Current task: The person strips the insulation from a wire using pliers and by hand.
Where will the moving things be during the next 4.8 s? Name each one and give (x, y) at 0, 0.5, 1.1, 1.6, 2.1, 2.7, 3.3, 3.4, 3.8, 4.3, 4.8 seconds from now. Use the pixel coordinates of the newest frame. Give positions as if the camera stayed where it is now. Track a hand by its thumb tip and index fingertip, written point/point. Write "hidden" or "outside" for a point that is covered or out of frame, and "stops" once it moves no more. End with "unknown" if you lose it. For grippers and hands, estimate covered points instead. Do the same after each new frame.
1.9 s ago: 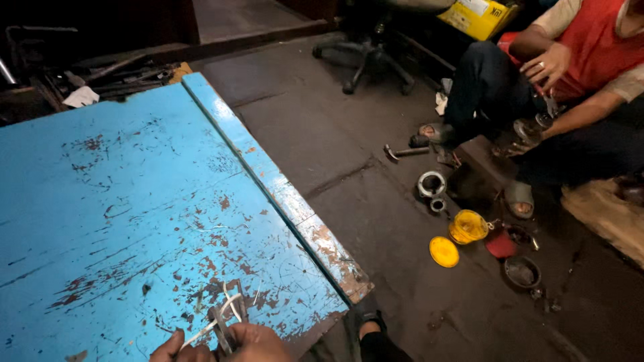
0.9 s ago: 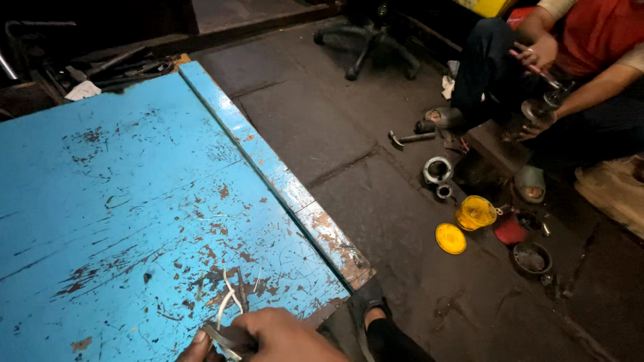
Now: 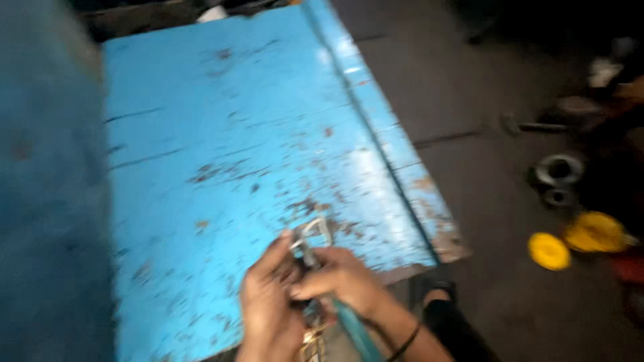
teal-handled cutting pliers: (332, 297) (315, 270) (297, 266) (294, 261) (350, 264) (373, 279) (433, 244) (416, 254) (393, 232) (385, 217) (385, 217)
white insulated wire: (300, 239) (300, 221) (287, 212) (284, 209) (335, 250) (344, 248) (343, 243) (344, 242) (351, 247) (358, 261) (355, 253)
left hand: (280, 228)/(283, 248) (282, 222)/(290, 236) (270, 210)/(270, 227) (268, 211)/(271, 221) (320, 239)/(328, 268) (332, 267)/(338, 270) (335, 263)/(345, 267) (332, 262)/(347, 269) (342, 268)/(353, 263) (343, 266)/(347, 261) (349, 269)/(353, 264)
right hand: (302, 288)/(299, 283) (307, 266)/(315, 267) (293, 253)/(292, 249) (295, 252)/(291, 246) (354, 286)/(342, 264) (393, 305)/(383, 270) (441, 205)/(427, 217) (416, 224)/(407, 234) (391, 241)/(393, 234) (378, 252)/(371, 238) (364, 255)/(362, 242)

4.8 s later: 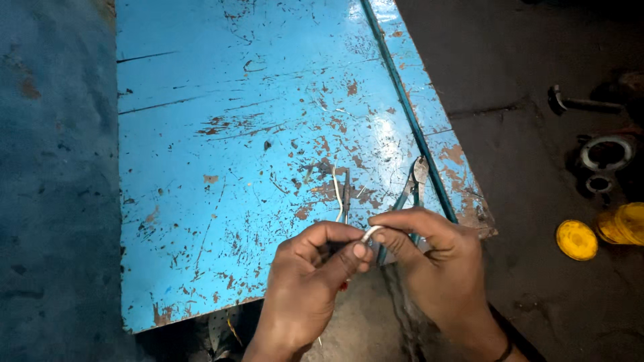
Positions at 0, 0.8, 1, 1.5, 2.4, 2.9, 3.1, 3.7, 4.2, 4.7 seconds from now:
white insulated wire: (370, 232) (373, 231) (371, 233) (368, 234) (372, 233) (369, 228) (369, 227) (365, 231) (344, 245) (340, 249)
left hand: (362, 248)/(366, 243) (365, 248)/(367, 242) (366, 245)/(367, 241) (365, 247)/(365, 239) (365, 243)/(369, 234) (359, 237)/(372, 238) (358, 237)/(372, 237) (362, 239)/(361, 232) (332, 246)/(327, 241) (330, 244)/(330, 245)
right hand: (380, 235)/(379, 221) (384, 233)/(383, 213) (380, 236)/(385, 218) (379, 240)/(376, 222) (376, 237)/(376, 226) (386, 233)/(382, 223) (382, 234)/(380, 217) (375, 238)/(370, 226) (375, 246)/(369, 240) (365, 256)/(370, 244)

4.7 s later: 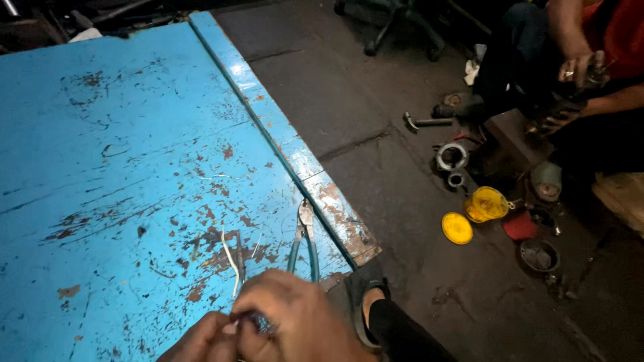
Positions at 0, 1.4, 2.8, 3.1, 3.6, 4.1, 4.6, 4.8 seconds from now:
white insulated wire: (235, 323) (254, 300) (265, 285) (268, 290) (262, 298) (263, 298) stops
left hand: (234, 318)/(236, 319) (253, 311)/(256, 304) (248, 305)/(252, 296) (258, 298)/(266, 290) (250, 308)/(259, 299) (250, 306)/(263, 299) (251, 304)/(259, 298) (250, 302)/(257, 296)
right hand: (240, 326)/(246, 311) (265, 299)/(262, 288) (271, 283)/(270, 281) (277, 284)/(269, 284) (271, 286)/(268, 293) (275, 290)/(271, 305) (287, 299)/(283, 301) (292, 306)/(288, 304)

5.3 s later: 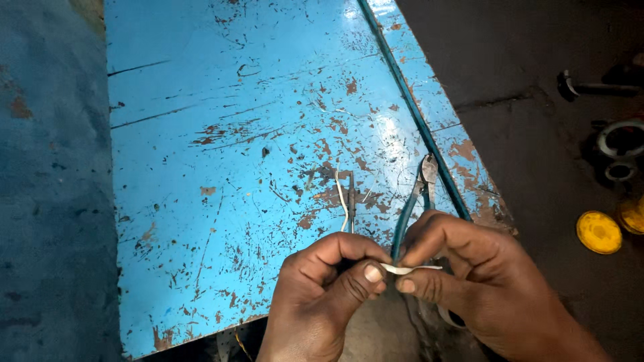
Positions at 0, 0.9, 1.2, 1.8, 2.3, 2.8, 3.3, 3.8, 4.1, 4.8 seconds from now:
white insulated wire: (397, 269) (390, 247) (382, 244) (373, 247) (380, 253) (380, 247) (374, 245) (372, 246) (377, 252) (407, 270)
left hand: (378, 267)/(384, 262) (372, 255)/(380, 258) (372, 255)/(375, 252) (373, 254)/(367, 251) (376, 261)/(372, 255) (373, 254)/(372, 250) (369, 254)/(363, 246) (365, 272)/(360, 258) (375, 263)/(365, 261) (366, 280)/(369, 273)
right hand: (408, 280)/(412, 276) (399, 259)/(399, 233) (391, 254)/(396, 237) (377, 250)/(390, 238) (383, 257)/(400, 246) (399, 250)/(397, 233) (383, 255)/(386, 235) (382, 274)/(381, 255) (385, 266)/(392, 245) (385, 267)/(393, 252)

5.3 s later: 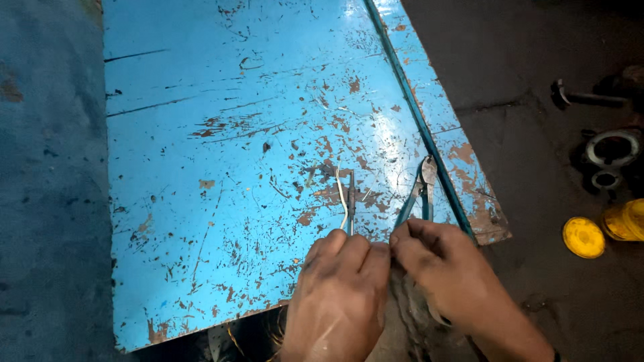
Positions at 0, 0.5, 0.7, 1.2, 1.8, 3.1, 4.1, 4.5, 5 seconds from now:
white insulated wire: (397, 256) (383, 246) (382, 244) (381, 249) hidden (383, 244) (385, 245) (383, 239) (377, 242)
left hand: (377, 273)/(380, 262) (376, 258)/(370, 252) (376, 256)/(369, 256) (373, 259)/(372, 257) (357, 285)/(367, 265) (375, 257)/(379, 254) (364, 249)/(386, 266) (363, 248)/(385, 271) (363, 246)/(378, 269)
right hand: (398, 242)/(394, 255) (399, 243)/(387, 237) (396, 250)/(390, 236) (392, 255)/(393, 240) (383, 239)/(381, 247) (404, 223)/(385, 240) (408, 220)/(383, 255) (408, 218)/(381, 232) (390, 245)/(384, 228)

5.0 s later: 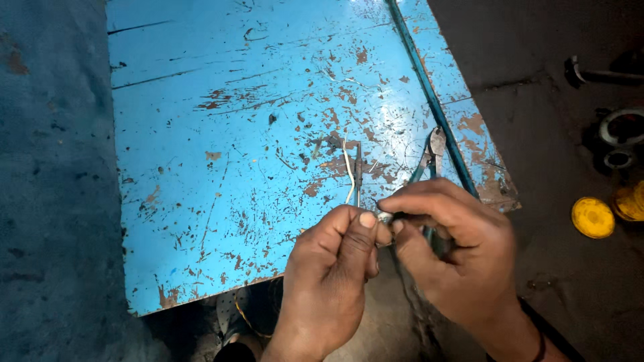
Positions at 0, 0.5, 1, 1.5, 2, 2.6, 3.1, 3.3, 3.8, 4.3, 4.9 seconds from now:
white insulated wire: (384, 216) (388, 230) (394, 224) (392, 225) (402, 233) (393, 228) (399, 221) (392, 219) (288, 212) (297, 211) (400, 193)
left hand: (370, 221)/(385, 245) (377, 228)/(389, 250) (380, 224)/(388, 239) (382, 228)/(387, 242) (396, 234)/(393, 238) (382, 226)/(387, 235) (385, 230)/(390, 223) (379, 237)/(382, 225) (286, 221)/(290, 224) (284, 225)/(294, 223) (379, 225)/(385, 217)
right hand: (398, 220)/(392, 202) (400, 232)/(394, 224) (408, 219)/(397, 213) (402, 231)/(394, 218) (409, 230)/(405, 235) (408, 237)/(395, 230) (411, 228)/(412, 213) (403, 228)/(409, 210) (472, 173)/(466, 152) (445, 177)/(431, 183) (395, 216)/(383, 205)

